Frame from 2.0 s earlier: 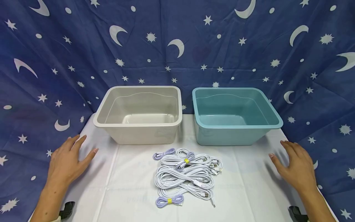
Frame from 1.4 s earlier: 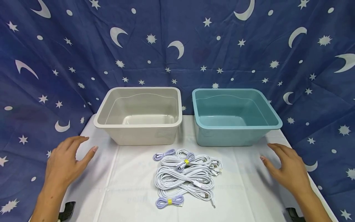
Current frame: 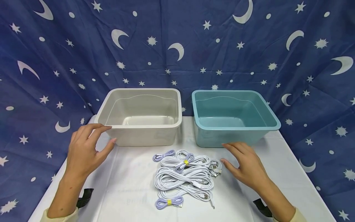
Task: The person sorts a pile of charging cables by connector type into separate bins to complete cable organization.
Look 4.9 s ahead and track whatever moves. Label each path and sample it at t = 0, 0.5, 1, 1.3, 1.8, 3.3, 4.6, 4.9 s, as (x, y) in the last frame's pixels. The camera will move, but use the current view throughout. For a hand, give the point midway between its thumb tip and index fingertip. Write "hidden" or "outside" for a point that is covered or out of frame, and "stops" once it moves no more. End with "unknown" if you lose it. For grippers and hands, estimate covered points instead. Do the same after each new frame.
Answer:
purple coiled cable with yellow tie: (186, 162) (186, 162) (186, 162) (186, 162) (184, 164) (168, 130) (163, 123) (163, 123)
left hand: (112, 134) (120, 130) stops
right hand: (221, 153) (203, 155) (188, 157) (182, 159) (181, 163) (168, 130) (161, 120) (163, 125)

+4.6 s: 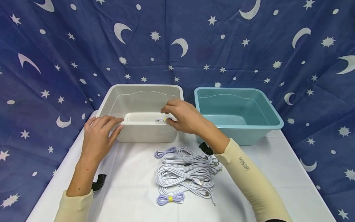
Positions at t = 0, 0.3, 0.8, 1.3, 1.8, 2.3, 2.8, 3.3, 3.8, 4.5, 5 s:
small purple coiled cable: (165, 152) (165, 152) (165, 152) (165, 152) (165, 152) (163, 153) (164, 153) (164, 154) (163, 152) (152, 148) (150, 133)
right hand: (164, 117) (166, 122) (169, 135) (167, 145) (165, 146) (167, 151) (165, 151) (165, 151) (163, 150) (158, 145) (156, 131)

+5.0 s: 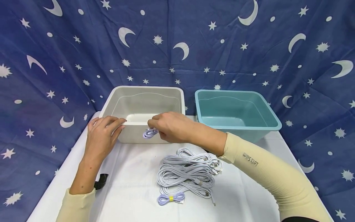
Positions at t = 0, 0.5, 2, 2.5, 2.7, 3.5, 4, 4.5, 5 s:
small purple coiled cable: (153, 132) (157, 117) hidden hidden hidden hidden hidden hidden hidden
right hand: (158, 130) (161, 116) (165, 128) (167, 147) (167, 156) (170, 184) (170, 196) (172, 201) (172, 200)

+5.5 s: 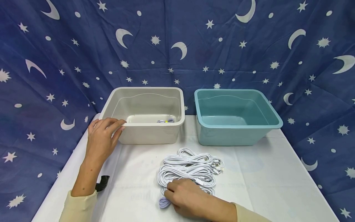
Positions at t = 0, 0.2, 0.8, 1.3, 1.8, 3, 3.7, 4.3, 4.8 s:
purple coiled cable with yellow tie: (169, 202) (169, 196) (170, 163) (170, 140) (165, 124) hidden hidden hidden hidden
right hand: (172, 198) (173, 192) (175, 162) (170, 140) (164, 124) (162, 116) (169, 120) (176, 127) (183, 135)

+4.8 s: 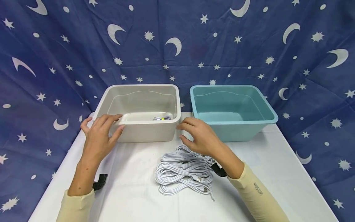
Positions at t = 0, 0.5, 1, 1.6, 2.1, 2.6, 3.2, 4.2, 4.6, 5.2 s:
large white coiled cable: (183, 173) (183, 173) (183, 173) (183, 173) (184, 173) (185, 173) (184, 173) (191, 165) (200, 156) (212, 139)
left hand: (122, 121) (137, 118) (162, 117) (187, 116) (200, 118) (201, 120) (200, 122) stops
right hand: (178, 133) (181, 142) (181, 154) (181, 166) (182, 173) (183, 173) (183, 172) (192, 160) (198, 153) (211, 138)

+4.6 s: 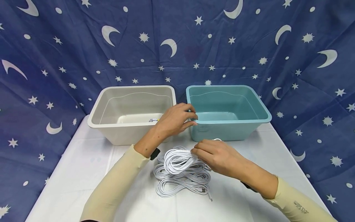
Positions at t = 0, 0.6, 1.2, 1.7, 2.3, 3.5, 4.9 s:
large white coiled cable: (197, 156) (209, 139) (222, 121) (229, 112) (214, 122) (214, 122) hidden
right hand: (194, 153) (207, 138) (221, 121) (227, 114) (225, 116) (199, 142) (180, 171)

